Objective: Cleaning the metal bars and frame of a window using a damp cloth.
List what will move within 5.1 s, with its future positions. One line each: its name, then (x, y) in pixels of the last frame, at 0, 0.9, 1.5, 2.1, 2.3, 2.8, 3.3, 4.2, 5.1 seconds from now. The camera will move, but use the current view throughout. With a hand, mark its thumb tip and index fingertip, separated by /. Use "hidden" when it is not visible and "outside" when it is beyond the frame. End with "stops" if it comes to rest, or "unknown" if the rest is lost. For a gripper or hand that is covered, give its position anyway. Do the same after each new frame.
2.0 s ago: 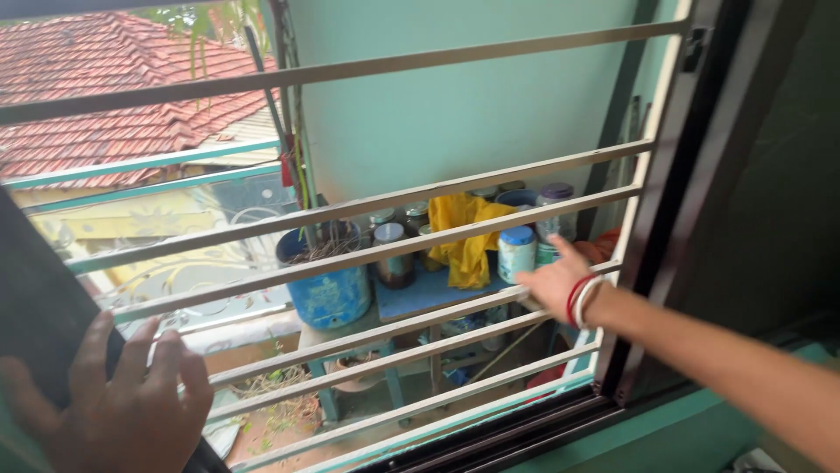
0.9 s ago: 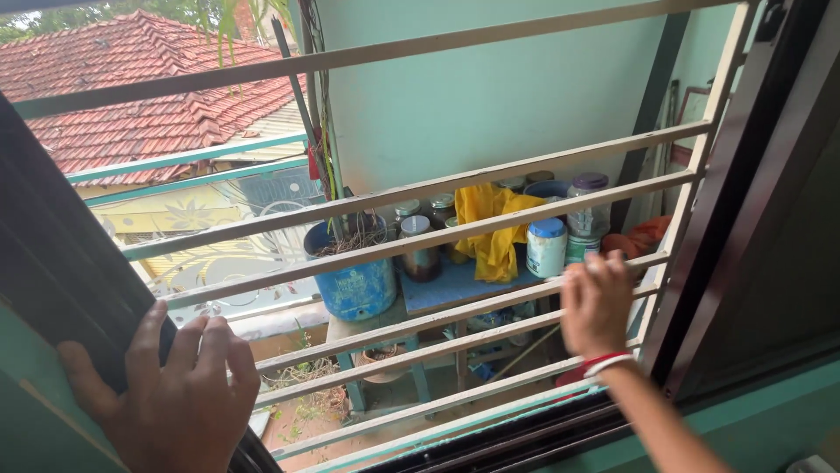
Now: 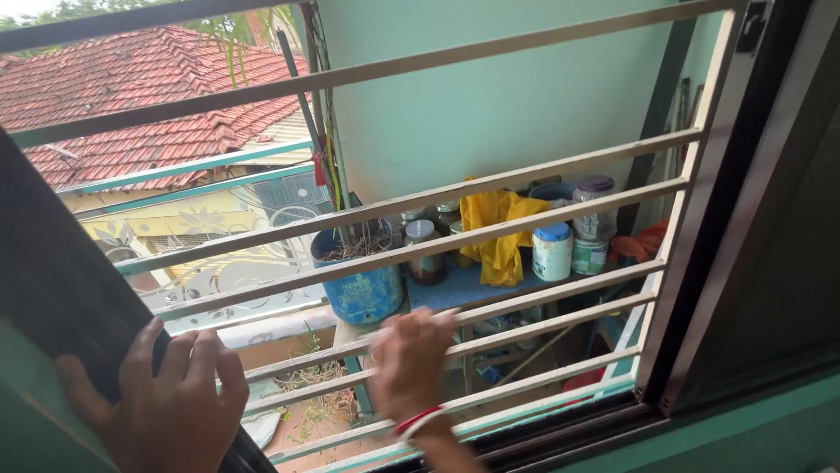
small beige cleaning cloth: (394, 328) (387, 338) (283, 367) (521, 326) (345, 368) (364, 353) (348, 343) (591, 332) hidden
left hand: (219, 356)/(201, 349) (218, 349)/(203, 350) (222, 349)/(210, 346) (223, 352)/(213, 349) (230, 352)/(221, 345) (217, 347)/(208, 344) (217, 341)/(210, 341) (207, 347)/(203, 337) outside
right hand: (398, 332)/(411, 326) (395, 358)/(394, 323) (303, 401)/(278, 365) (509, 320)/(503, 310) (340, 351)/(351, 364) (369, 356)/(357, 340) (375, 360)/(336, 345) (598, 347)/(587, 324) outside

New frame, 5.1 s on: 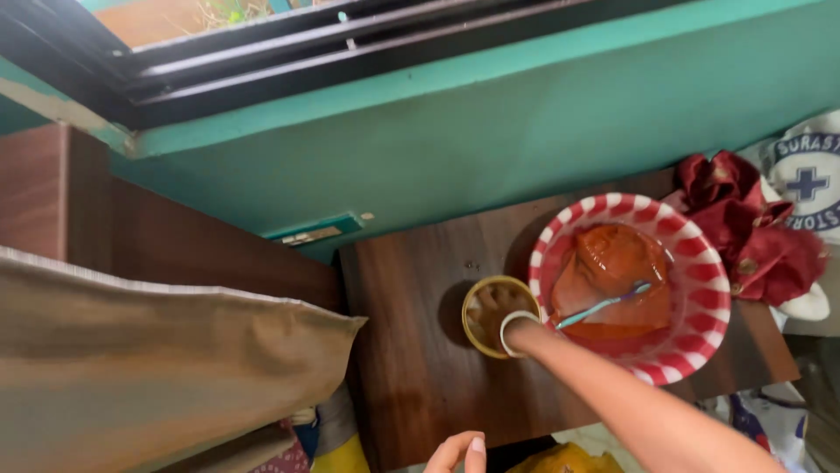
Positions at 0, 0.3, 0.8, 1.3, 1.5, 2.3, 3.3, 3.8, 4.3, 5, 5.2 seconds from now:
small beige cleaning cloth: hidden hidden (483, 348) (467, 366) (465, 366) (455, 22) outside outside outside outside outside
left hand: (471, 430)/(472, 429) (467, 433)/(468, 432) (471, 394)/(468, 390) (473, 413)/(471, 407) (459, 414)/(457, 408) outside unknown
right hand: (483, 332)/(473, 317) (473, 333)/(474, 316) (495, 360)/(475, 334) (479, 375)/(483, 367) (469, 371)/(478, 367) outside outside outside outside outside outside

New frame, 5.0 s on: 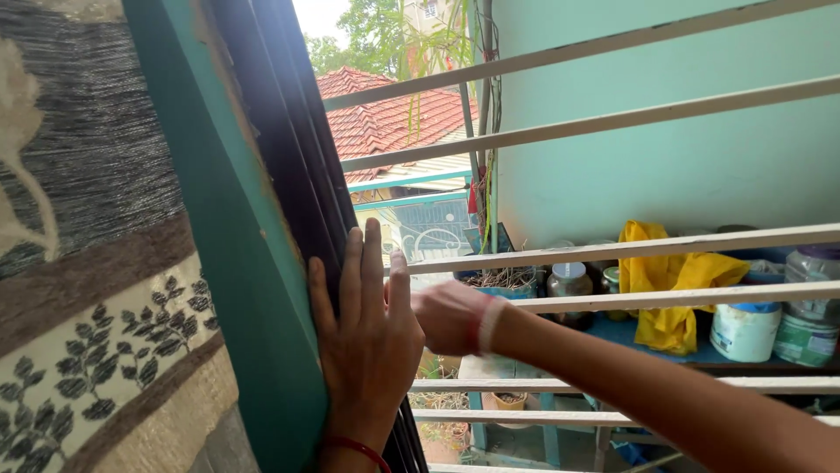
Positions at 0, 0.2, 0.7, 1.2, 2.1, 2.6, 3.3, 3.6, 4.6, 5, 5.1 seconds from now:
small beige cleaning cloth: (525, 305) (558, 305) (649, 306) (735, 265) (798, 271) (758, 288) (713, 240) (545, 253) (566, 247) (835, 219) (697, 232)
left hand: (396, 298)/(397, 264) (403, 292)/(392, 264) (385, 301)/(378, 277) (633, 278)/(616, 231) (639, 259)/(613, 240) (644, 260)/(619, 235) (517, 273)/(508, 247) (502, 278)/(505, 249) (492, 270)/(489, 232) (500, 281)/(491, 231) (495, 281)/(491, 230)
right hand: (418, 322)/(424, 315) (409, 318)/(416, 312) (646, 319)/(634, 280) (736, 263)/(758, 264) (820, 305)/(827, 284) (778, 303)/(785, 282) (715, 267)/(685, 223) (570, 278)/(550, 252) (593, 274)/(581, 257) (733, 255)/(740, 246) (626, 256)/(636, 254)

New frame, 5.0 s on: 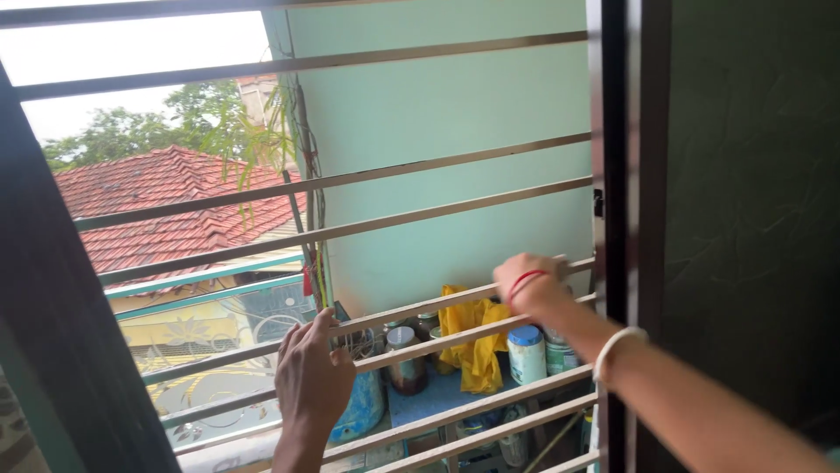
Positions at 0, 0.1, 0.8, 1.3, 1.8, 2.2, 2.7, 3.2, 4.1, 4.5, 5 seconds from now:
small beige cleaning cloth: (556, 269) (482, 288) (515, 277) (260, 364) (365, 347) (216, 384) (484, 315) (192, 366) (223, 376) (264, 356) (456, 293)
left hand: (336, 355)/(325, 310) (332, 356)/(325, 309) (306, 358)/(319, 305) (162, 356)/(151, 321) (160, 358)/(158, 322) (153, 357)/(147, 324) (152, 356)/(147, 322) (141, 358)/(135, 324) (151, 357)/(148, 331) (143, 354)/(140, 334) (148, 359)/(141, 342)
right hand: (509, 302)/(514, 294) (439, 314)/(448, 311) (462, 297)/(468, 280) (274, 360)/(261, 353) (348, 336)/(350, 336) (172, 388)/(168, 380) (474, 318)/(460, 302) (195, 383)/(188, 377) (214, 377)/(211, 383) (279, 361)/(273, 360) (445, 313)/(435, 297)

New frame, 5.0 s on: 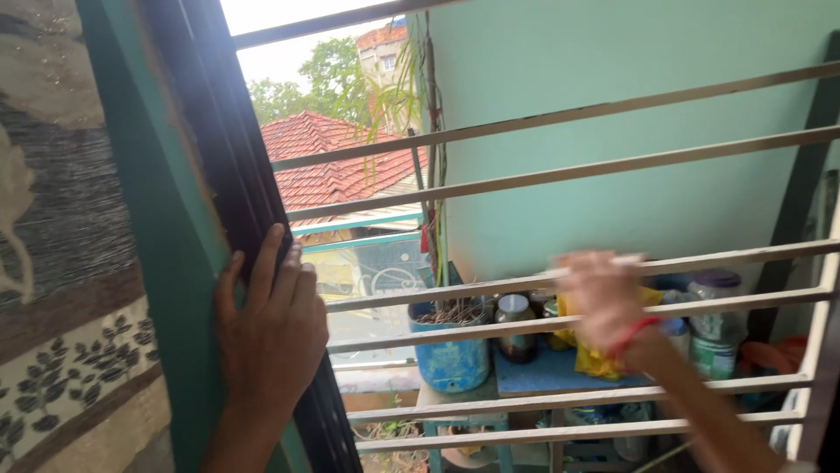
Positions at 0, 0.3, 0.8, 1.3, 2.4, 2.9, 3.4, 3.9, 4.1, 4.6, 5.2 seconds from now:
small beige cleaning cloth: (584, 269) (344, 288) (635, 266) (646, 205) (741, 161) (480, 196) (742, 174) (377, 221) (455, 203) (419, 221) (341, 248)
left hand: (310, 291)/(304, 275) (319, 279)/(317, 268) (309, 292)/(306, 271) (448, 204)/(434, 160) (473, 166)/(461, 158) (464, 171)/(461, 156) (462, 186)/(455, 157) (364, 170)/(355, 153) (296, 177)/(292, 161) (300, 187)/(296, 168) (306, 175)/(301, 159)
right hand: (569, 289)/(558, 271) (346, 318)/(341, 300) (658, 278)/(642, 244) (651, 229)/(637, 207) (708, 213)/(697, 186) (452, 239)/(449, 219) (685, 214)/(681, 208) (368, 252)/(343, 234) (460, 214)/(433, 205) (415, 224)/(426, 234) (318, 238)/(337, 244)

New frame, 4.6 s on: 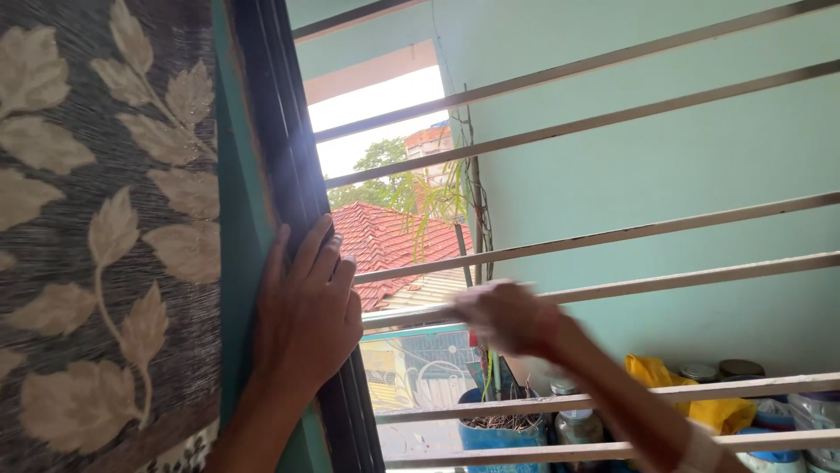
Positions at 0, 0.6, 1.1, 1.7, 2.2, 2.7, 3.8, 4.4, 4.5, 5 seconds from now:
small beige cleaning cloth: (466, 313) (384, 337) (601, 250) (527, 266) (374, 285) (720, 233) (568, 242) (406, 273) (417, 273) (809, 207)
left hand: (348, 287)/(346, 267) (355, 275)/(351, 259) (350, 281)/(345, 262) (347, 287)/(339, 267) (345, 275)/(346, 254) (350, 280)/(346, 260) (346, 274)/(341, 255) (337, 284)/(332, 262) (326, 280)/(324, 257) (391, 272)/(381, 241)
right hand: (462, 316)/(474, 326) (361, 327)/(380, 331) (610, 254)/(571, 253) (514, 259)/(519, 262) (345, 291)/(347, 288) (693, 241)/(697, 220) (572, 251)/(538, 244) (443, 293)/(418, 251) (453, 288)/(416, 255) (765, 271)/(751, 238)

